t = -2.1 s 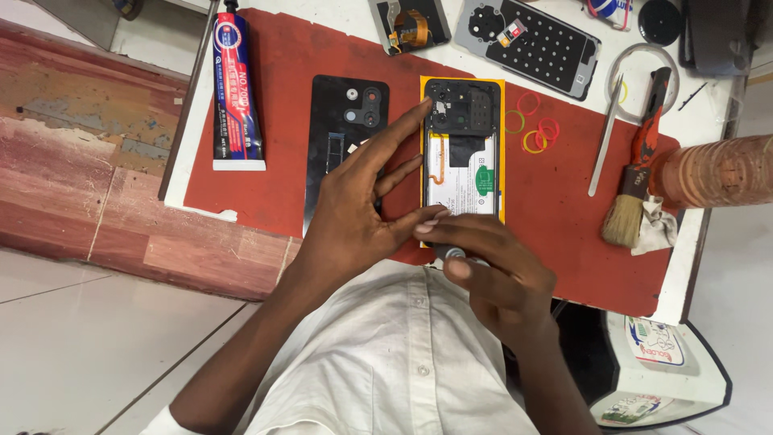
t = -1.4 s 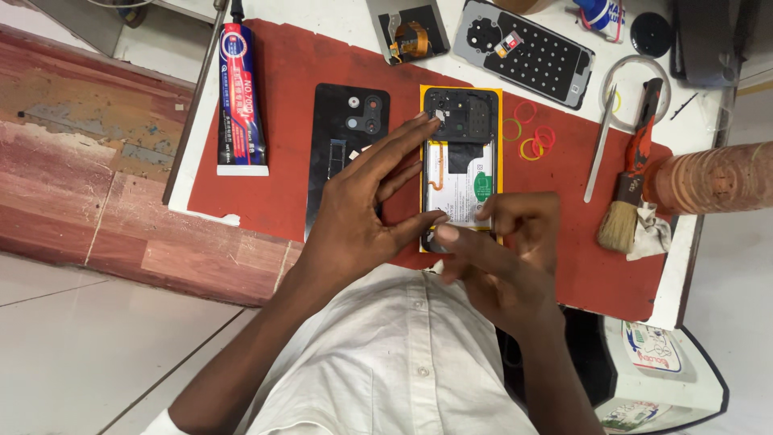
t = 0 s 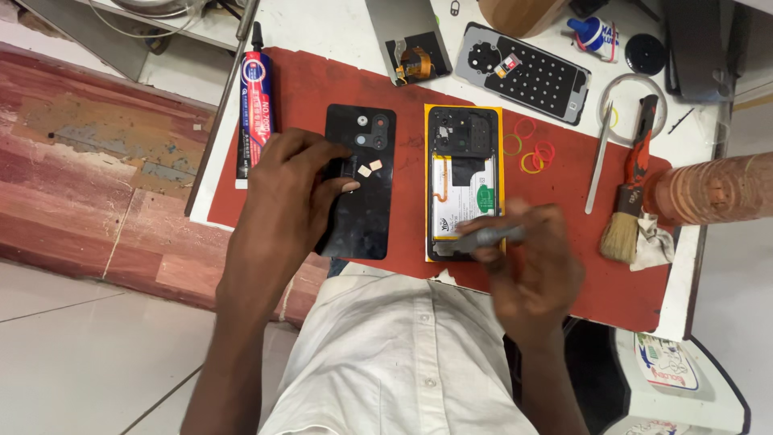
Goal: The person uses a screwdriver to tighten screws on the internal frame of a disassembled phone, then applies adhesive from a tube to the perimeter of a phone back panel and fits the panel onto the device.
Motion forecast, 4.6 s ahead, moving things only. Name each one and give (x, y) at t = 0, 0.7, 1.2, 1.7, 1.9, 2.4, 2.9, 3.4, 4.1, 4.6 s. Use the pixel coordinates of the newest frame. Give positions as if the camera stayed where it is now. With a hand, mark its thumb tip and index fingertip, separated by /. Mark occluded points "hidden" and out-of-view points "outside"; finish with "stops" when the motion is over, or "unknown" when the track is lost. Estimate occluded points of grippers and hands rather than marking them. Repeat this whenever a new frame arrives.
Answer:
black phone back panel: (359, 181) (357, 178) (360, 176) (356, 177) (349, 176) (347, 165) (348, 162) (349, 161) (334, 158) (358, 154)
opened smartphone: (465, 182) (465, 182) (465, 182) (485, 182) (545, 191) (514, 221) (520, 225) (521, 233) (472, 177) (460, 192)
silver precision screwdriver: (488, 237) (559, 215) (557, 223) stops
dark SIM tray: (349, 167) (349, 167) (390, 191) stops
small white SIM card: (365, 170) (373, 175) (380, 178) (382, 188) stops
small white SIM card: (376, 164) (376, 164) (385, 169) (393, 181) stops
left hand: (352, 180)/(343, 152) (394, 221)/(363, 141) (392, 231)/(363, 103) (379, 208)/(327, 98) (346, 186)/(343, 107) (343, 181)/(346, 121) (343, 178)/(346, 116) (337, 178)/(351, 116) (316, 166)/(330, 109) (330, 165)/(324, 108)
right hand: (486, 240)/(519, 203) (531, 206)/(567, 164) (432, 204)/(508, 147) (461, 202)/(545, 128) (586, 200)/(540, 127) (575, 211)/(520, 166) (593, 215)/(504, 149) (597, 224)/(506, 165) (432, 191)/(490, 124) (429, 209)/(489, 158)

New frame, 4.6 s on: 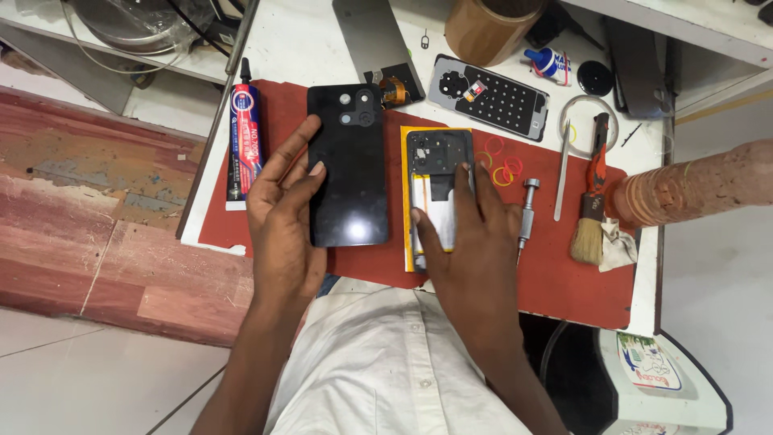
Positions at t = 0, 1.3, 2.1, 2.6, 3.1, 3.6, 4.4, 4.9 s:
black phone back panel: (348, 166) (305, 143) (329, 109) (304, 108) (227, 128) (220, 124) (249, 92) (287, 75)
red and blue adhesive tube: (244, 143) (247, 110) (321, 143) (367, 163) (350, 172) (333, 163) (352, 198) (472, 189)
small black tube cap: (245, 70) (253, 63) hidden hidden (386, 106) (323, 113) (284, 143) (320, 151)
left hand: (323, 175)/(316, 126) (302, 131)/(306, 101) (355, 133)/(332, 73) (338, 131)/(295, 69) (245, 147)/(230, 105) (237, 140)/(224, 98) (286, 128)/(286, 119) (324, 123)/(309, 118)
right hand: (414, 213)/(465, 166) (428, 248)/(457, 189) (438, 229)/(452, 190) (354, 218)/(382, 155) (314, 174)/(376, 128) (321, 170)/(347, 150) (341, 216)/(344, 154) (474, 219)/(461, 182)

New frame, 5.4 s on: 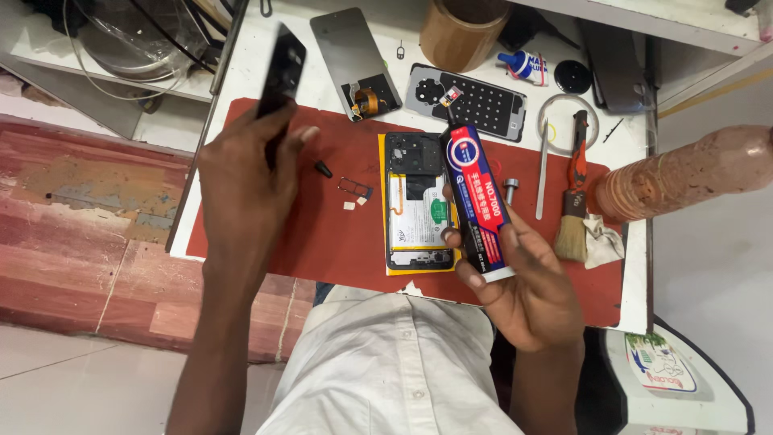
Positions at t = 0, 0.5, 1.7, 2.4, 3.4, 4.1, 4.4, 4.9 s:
black phone back panel: (279, 87) (346, 164) (460, 253) (454, 249) (449, 239) stops
red and blue adhesive tube: (478, 202) (549, 252) (572, 288) (542, 312) (544, 320) (551, 316) (555, 309) (554, 304)
left hand: (306, 127)/(291, 108) (346, 171)/(309, 116) (401, 294)/(382, 210) (401, 300)/(377, 214) (407, 277)/(385, 228) (409, 294)/(387, 222) stops
right hand: (513, 229)/(472, 194) (604, 236)/(559, 214) (663, 347)/(559, 260) (652, 315)/(561, 274) (599, 296)/(557, 263) (607, 287)/(563, 260) (600, 271)/(535, 263) (636, 295)/(579, 254)

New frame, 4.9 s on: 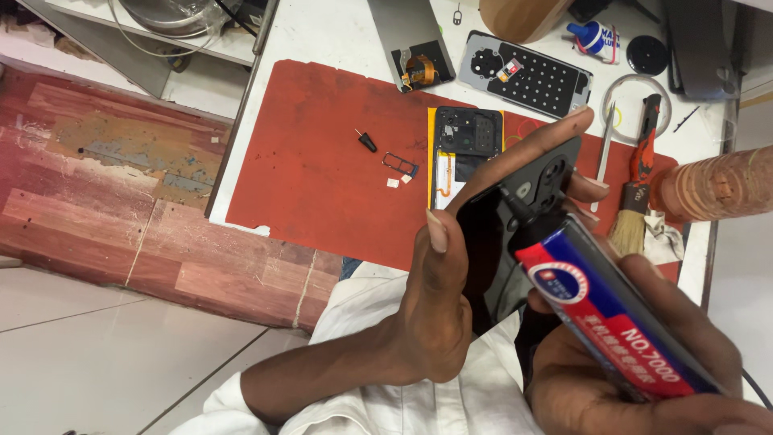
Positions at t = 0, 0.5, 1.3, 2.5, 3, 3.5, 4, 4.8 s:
black phone back panel: (501, 237) (501, 240) (499, 242) (499, 242) (497, 242) (496, 243) (504, 221) (546, 245)
red and blue adhesive tube: (608, 314) (628, 303) (632, 304) (643, 291) (651, 286) (657, 284) (666, 217) (725, 218)
left hand: (445, 288)/(432, 216) (440, 292)/(428, 221) (435, 295)/(424, 224) (433, 300)/(419, 230) (433, 301)/(415, 229) (434, 299)/(411, 231) (411, 308)/(436, 89) (512, 171)/(589, 205)
right hand: (714, 317)/(644, 261) (699, 349)/(703, 283) (721, 365)/(709, 276) (706, 347)/(680, 269) (696, 346)/(676, 270) (711, 355)/(684, 273) (718, 255)/(654, 189) (772, 253)/(695, 214)

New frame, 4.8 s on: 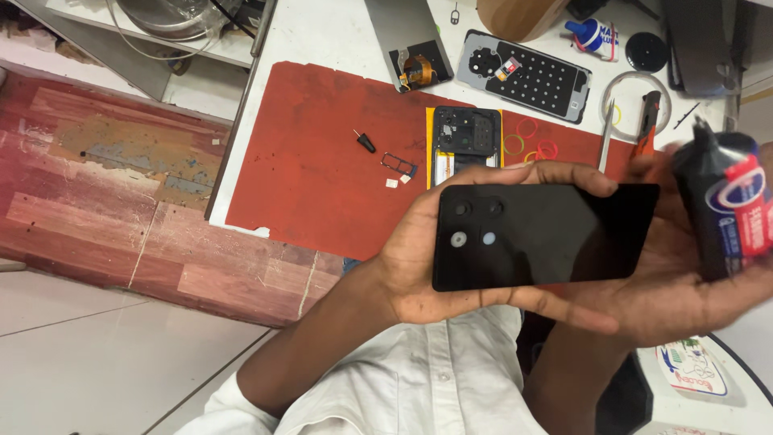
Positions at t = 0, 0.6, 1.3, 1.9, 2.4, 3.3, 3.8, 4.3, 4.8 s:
black phone back panel: (543, 236) (518, 202) (515, 209) (515, 208) (511, 203) stops
red and blue adhesive tube: (728, 208) (567, 304) (557, 301) (562, 300) (562, 301) (573, 299) (584, 295) (579, 297) (588, 294)
left hand: (508, 162)/(587, 195) (488, 137)/(569, 166) (493, 137)/(574, 171) (493, 140)/(578, 166) (482, 143)/(568, 157) (483, 133)/(566, 148) (481, 136)/(567, 152) (479, 134)/(562, 154) (474, 135)/(575, 144)
right hand: outside/(697, 205) (685, 378)/(573, 258) (682, 368)/(564, 259) (683, 376)/(571, 265) (690, 372)/(578, 271) (684, 363)/(600, 269) (692, 370)/(614, 270) (690, 371)/(627, 271) (696, 363)/(642, 267)

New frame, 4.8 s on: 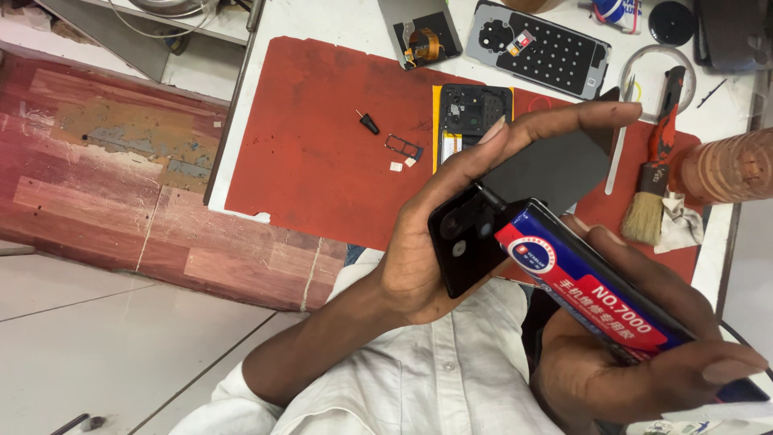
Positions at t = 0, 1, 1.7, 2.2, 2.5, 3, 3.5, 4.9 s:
red and blue adhesive tube: (606, 290) (613, 285) (621, 272) (626, 268) (619, 266) (634, 255) (639, 258) (647, 250)
left hand: (486, 118)/(598, 126) (482, 117)/(599, 124) (479, 111)/(605, 102) (481, 130)/(587, 134) (478, 128)/(576, 123) (483, 117)/(572, 101) (481, 118)/(581, 90) (476, 138)/(570, 123)
right hand: (728, 369)/(666, 261) (733, 362)/(694, 259) (733, 356)/(709, 256) (730, 346)/(723, 252) (716, 344)/(727, 251) (744, 327)/(658, 230) (748, 330)/(667, 229) (752, 329)/(680, 231)

